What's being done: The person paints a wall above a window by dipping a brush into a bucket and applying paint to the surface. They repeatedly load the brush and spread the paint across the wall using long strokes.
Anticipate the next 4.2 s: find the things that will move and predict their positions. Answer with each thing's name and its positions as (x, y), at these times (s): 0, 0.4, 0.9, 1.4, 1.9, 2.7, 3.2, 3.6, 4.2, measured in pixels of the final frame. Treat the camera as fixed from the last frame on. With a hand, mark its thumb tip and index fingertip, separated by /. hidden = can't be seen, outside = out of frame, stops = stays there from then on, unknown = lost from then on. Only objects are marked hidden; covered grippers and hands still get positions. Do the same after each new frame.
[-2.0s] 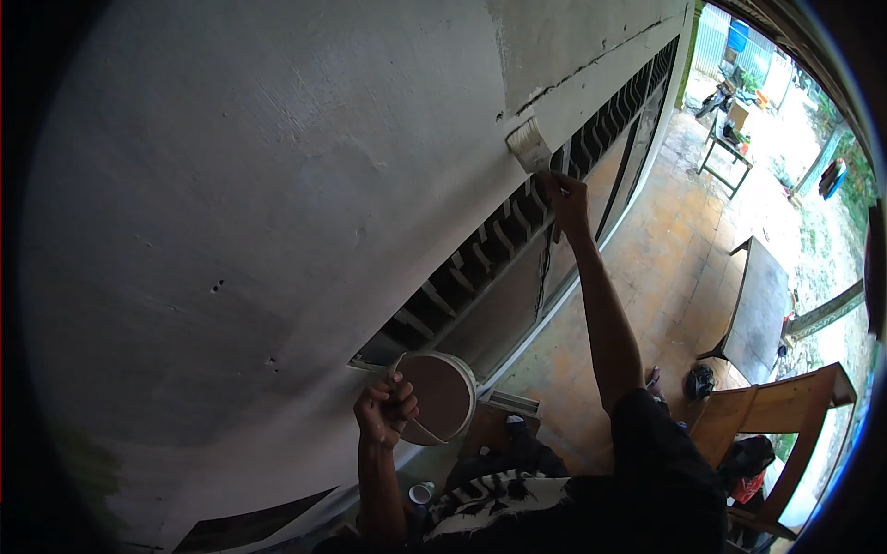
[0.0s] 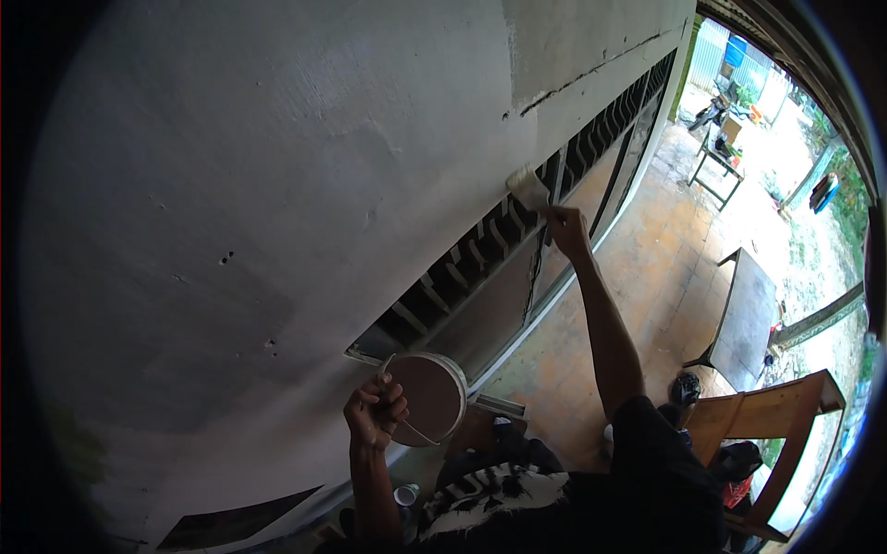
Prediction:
wide paintbrush: (535, 198) (512, 163) (505, 173) (505, 200) (504, 240) (484, 215) (473, 220) (463, 237) (465, 283)
small white paint bucket: (424, 399) (426, 398) (427, 400) (422, 405) (415, 404) (412, 402) (414, 405) (418, 409) (410, 413)
right hand: (546, 205)/(546, 204) (525, 184)/(522, 187) (518, 198)/(514, 201) (521, 205)/(527, 209) (517, 255)/(512, 254) (494, 238)/(493, 236) (488, 246)/(489, 240) (473, 257)/(474, 248) (482, 296)/(484, 290)

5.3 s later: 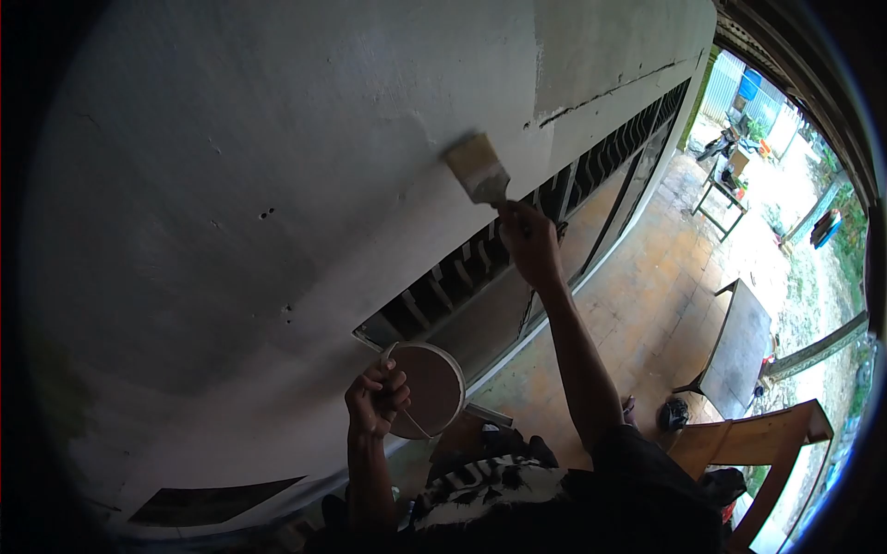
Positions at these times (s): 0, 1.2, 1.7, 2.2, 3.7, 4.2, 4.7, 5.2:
wide paintbrush: (486, 183) (533, 230) (527, 197) (532, 222) (532, 238) (437, 374) (429, 386) (422, 397)
small white paint bucket: (421, 391) (434, 390) (430, 388) (423, 386) (425, 385) (386, 405) (348, 430) (334, 430)
left hand: (376, 381)/(393, 368) (388, 376)/(405, 363) (384, 379)/(400, 366) (381, 375)/(397, 363) (378, 377)/(395, 363) (353, 390)/(374, 372) (321, 402)/(343, 389) (319, 406)/(339, 394)
right hand: (505, 215)/(502, 210) (540, 235)/(552, 241) (537, 207)/(536, 222) (539, 228)/(550, 239) (542, 256)/(538, 257) (476, 369)/(465, 358) (375, 393)/(365, 384) (356, 407)/(346, 396)

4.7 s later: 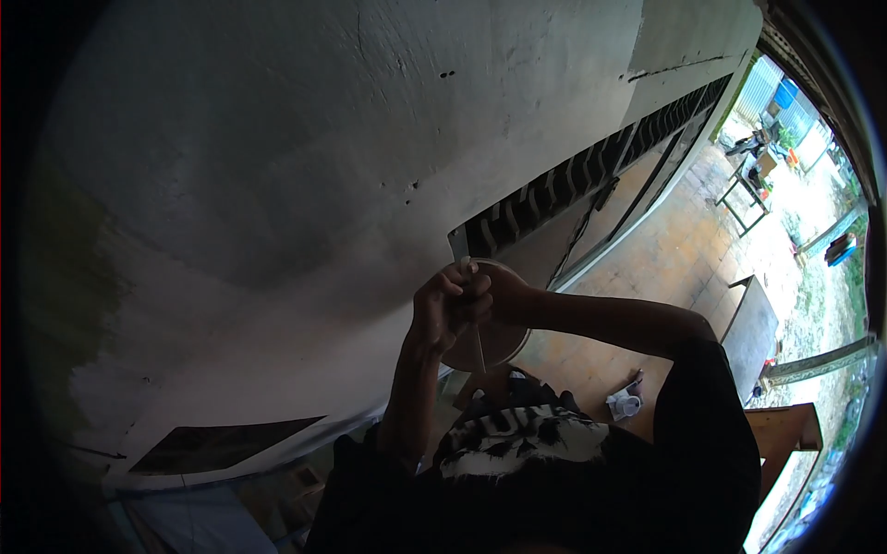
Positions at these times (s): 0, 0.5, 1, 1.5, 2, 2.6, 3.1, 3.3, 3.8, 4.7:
wide paintbrush: (550, 280) (538, 294) (527, 306) (557, 293) (574, 277) (610, 206) outside outside outside (664, 33)
small white paint bucket: (481, 317) (457, 322) (478, 310) (523, 286) (541, 269) (555, 252) stops
left hand: (454, 284)/(477, 272) (445, 292)/(467, 280) (471, 283)/(484, 274) (499, 259)/(510, 253) (517, 238)/(526, 234) (519, 223)/(535, 218) (519, 230)/(534, 226) (513, 234)/(526, 227) (508, 234)/(521, 225) (517, 231)/(532, 226)
right hand: (470, 300)/(458, 290) (456, 310)/(443, 299) (561, 316)/(551, 308) (591, 305)/(582, 294) (606, 288)/(597, 279) (624, 222)/(625, 211) outside outside outside (683, 56)/(675, 48)

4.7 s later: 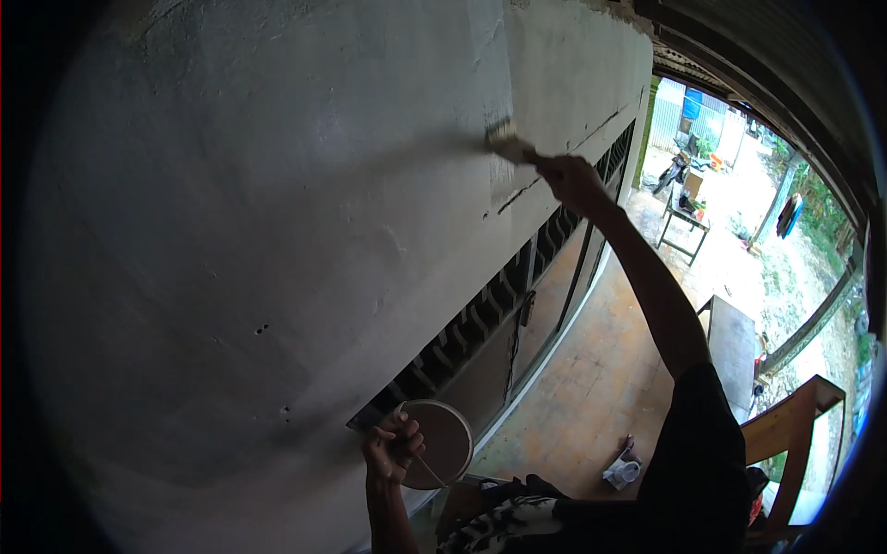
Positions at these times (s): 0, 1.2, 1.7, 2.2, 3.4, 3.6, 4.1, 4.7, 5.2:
wide paintbrush: (517, 150) (515, 70) (523, 218) (540, 57) (516, 180) (525, 215) (518, 254) (517, 106) (518, 55)
small white paint bucket: (430, 445) (438, 445) (444, 443) (446, 436) (437, 441) (437, 445) (430, 451) (425, 450) (433, 444)
left hand: (388, 431)/(405, 421) (396, 429)/(414, 418) (406, 426)/(420, 416) (407, 421)/(423, 412) (397, 428)/(413, 417) (398, 430)/(412, 418) (388, 439)/(404, 427) (382, 440)/(395, 427) (387, 434)/(401, 421)
right hand: (543, 170)/(534, 162) (544, 74)/(539, 67) (547, 219)/(535, 214) (555, 88)/(546, 74) (537, 197)/(528, 182) (548, 217)/(544, 208) (541, 254)/(528, 242) (539, 136)/(531, 118) (547, 55)/(540, 46)

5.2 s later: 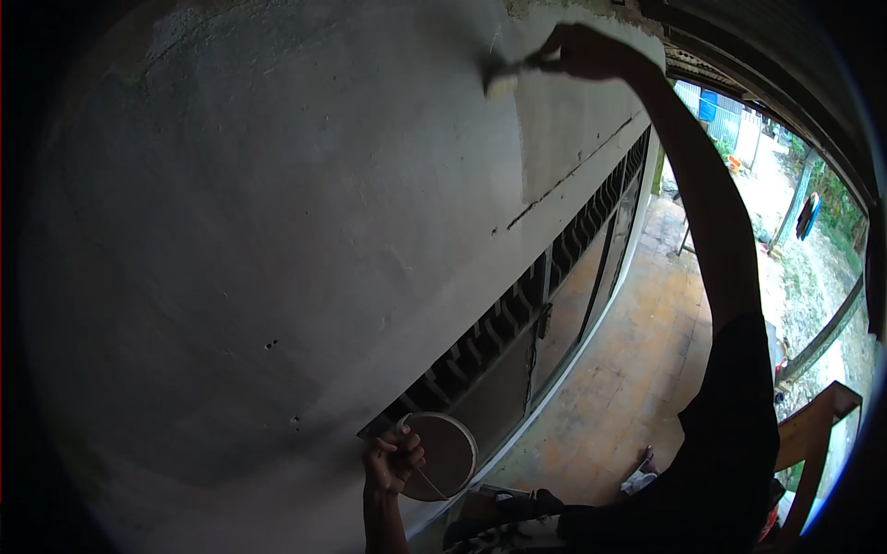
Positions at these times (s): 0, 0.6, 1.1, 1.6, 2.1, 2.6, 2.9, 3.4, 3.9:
wide paintbrush: (514, 71) (536, 244) (536, 10) (552, 285) (448, 455) (447, 457) (446, 458) (445, 459) (447, 448)
small white paint bucket: (435, 456) (436, 456) (431, 465) (417, 476) (410, 479) (410, 489) (411, 487) (412, 482) (413, 480)
left hand: (391, 444)/(405, 433) (399, 440)/(414, 431) (389, 452)/(404, 440) (380, 464)/(393, 449) (377, 464)/(394, 449) (383, 465)/(399, 452) (384, 466)/(400, 453) (388, 459)/(401, 450) (391, 457)/(401, 448)
right hand: (543, 69)/(536, 60) (563, 243)/(547, 237) (539, 32)/(533, 12) (572, 308)/(566, 283) (468, 452)/(461, 443) (422, 465)/(407, 457) (428, 471)/(418, 464) (475, 459)/(470, 455) (490, 451)/(479, 442)

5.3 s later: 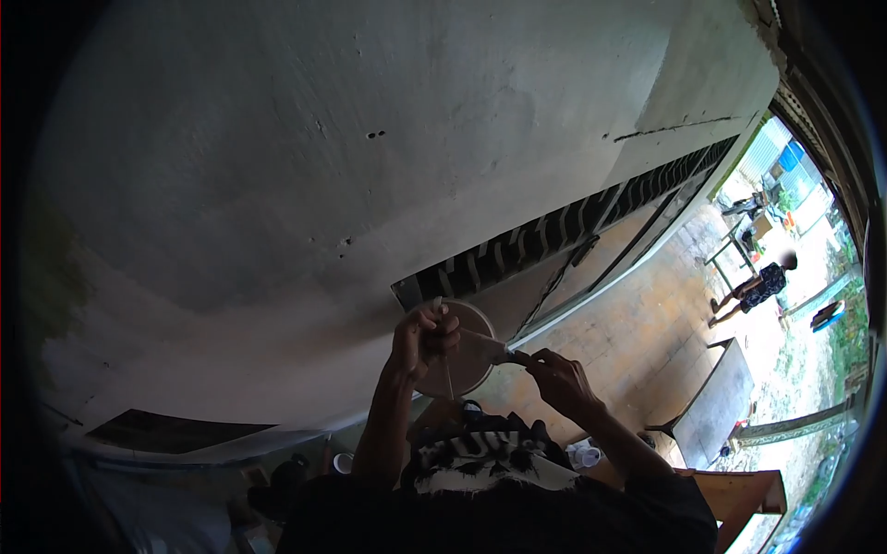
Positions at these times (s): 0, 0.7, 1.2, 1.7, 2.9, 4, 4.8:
wide paintbrush: (496, 353) (502, 354) (574, 262) (713, 13) (669, 131) (695, 46) (690, 60)
small white paint bucket: (449, 349) (460, 344) (472, 336) (474, 334) (486, 325) stops
left hand: (433, 320)/(444, 313) (442, 317)/(453, 309) (439, 308)/(454, 301) (434, 307)/(450, 299) (449, 298)/(466, 295) stops
right hand: (540, 371)/(518, 355) (545, 367)/(526, 355) (597, 287)/(596, 278) (719, 43)/(720, 27) (689, 143)/(685, 138) (718, 58)/(716, 53) (716, 72)/(712, 68)

